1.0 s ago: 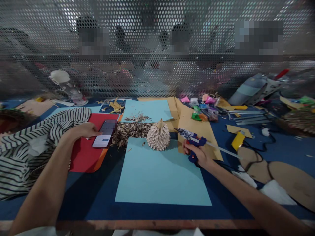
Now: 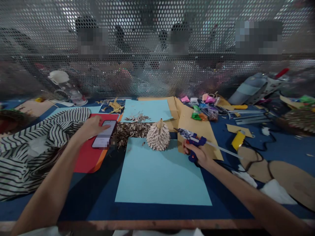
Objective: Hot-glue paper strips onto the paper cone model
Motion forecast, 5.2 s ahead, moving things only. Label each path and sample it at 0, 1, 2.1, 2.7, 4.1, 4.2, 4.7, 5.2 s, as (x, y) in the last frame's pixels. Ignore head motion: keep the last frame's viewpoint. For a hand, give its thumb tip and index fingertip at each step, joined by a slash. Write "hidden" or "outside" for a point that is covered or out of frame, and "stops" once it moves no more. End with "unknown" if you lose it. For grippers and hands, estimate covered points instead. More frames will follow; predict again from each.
blue hot glue gun: (195, 142) (195, 142) (195, 141) (195, 141) (194, 152) stops
small paper strip: hidden hidden (139, 126) (137, 123) (145, 126) (146, 127) (160, 142) (162, 144)
left hand: (111, 127)/(104, 126) (143, 129)/(145, 126) (141, 128)/(142, 127) (138, 123)/(139, 124) (146, 127)/(142, 124) (146, 129)/(143, 126) (159, 142)/(157, 143) (162, 144)/(159, 144)
right hand: (184, 143)/(185, 146) (184, 143)/(185, 146) (184, 143)/(185, 146) (185, 143)/(186, 146) (179, 155)/(179, 161) (179, 155)/(178, 161) (181, 156)/(181, 161) (180, 156)/(181, 162)

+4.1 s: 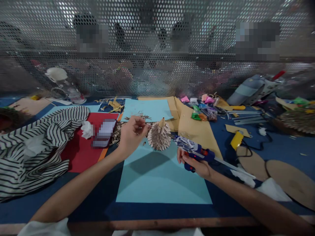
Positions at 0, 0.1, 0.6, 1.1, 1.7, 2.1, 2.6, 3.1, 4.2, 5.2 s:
blue hot glue gun: (195, 151) (194, 151) (196, 153) (196, 153) (195, 154) (194, 155) hidden hidden (193, 154) (185, 144)
small paper strip: (147, 125) (148, 127) (162, 141) (164, 144) (163, 138) (162, 140) (165, 138) (163, 140) (163, 140) (157, 129)
left hand: (148, 127)/(143, 123) (148, 128)/(144, 125) (161, 142)/(160, 142) (164, 144)/(162, 144) (161, 141)/(162, 139) (162, 141)/(159, 140) (160, 141)/(160, 139) (160, 142)/(159, 140) (161, 142)/(159, 141) (154, 132)/(159, 130)

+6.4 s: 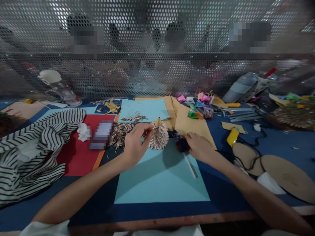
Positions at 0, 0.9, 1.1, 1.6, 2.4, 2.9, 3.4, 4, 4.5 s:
blue hot glue gun: (182, 143) (192, 148) (192, 149) (192, 150) (193, 141) (194, 135) (187, 139) (187, 140) (190, 141)
small paper strip: (155, 129) (159, 133) (159, 134) (160, 135) (160, 135) (156, 134) (156, 134) (158, 134) hidden
left hand: (152, 132)/(154, 129) (155, 133)/(154, 137) (156, 134)/(155, 138) (156, 135)/(156, 139) (157, 135)/(157, 139) (154, 136)/(155, 138) (156, 137)/(158, 138) (156, 136)/(157, 139) (159, 136)/(161, 135)
right hand: (192, 146)/(185, 140) (181, 152)/(181, 150) unknown

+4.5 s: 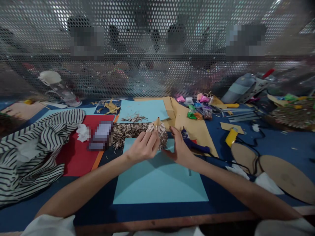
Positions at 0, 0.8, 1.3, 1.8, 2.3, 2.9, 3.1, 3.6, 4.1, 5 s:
left hand: (157, 136)/(160, 136) (156, 138)/(159, 134) (157, 139)/(160, 135) (157, 139)/(160, 135) (157, 139)/(160, 135) (157, 137)/(159, 133) (156, 138)/(159, 134) (156, 137)/(160, 134) (155, 138)/(161, 135) (147, 144)/(148, 144)
right hand: (163, 149)/(170, 127) (155, 146)/(164, 125) (155, 147)/(164, 125) (155, 147)/(164, 125) (156, 148)/(164, 125) (155, 148)/(164, 125) (155, 148)/(164, 125) (155, 148)/(163, 126) (155, 148)/(164, 126) (164, 148)/(173, 124)

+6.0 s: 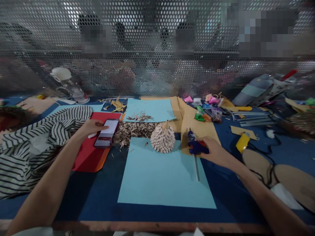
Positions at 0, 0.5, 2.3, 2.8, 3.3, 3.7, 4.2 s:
blue hot glue gun: (196, 145) (207, 137) (201, 140) stops
right hand: (201, 152)/(197, 143) (202, 146)/(202, 138) (198, 148)/(197, 145) stops

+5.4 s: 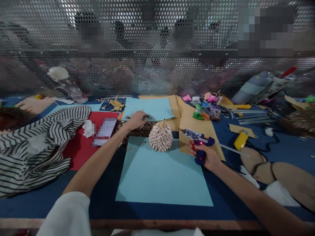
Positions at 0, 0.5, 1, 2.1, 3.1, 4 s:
left hand: (147, 119)/(148, 117) (145, 120)/(145, 121) (142, 125)/(143, 126) (141, 124)/(141, 126) (140, 125)/(142, 124) (143, 126)/(142, 126)

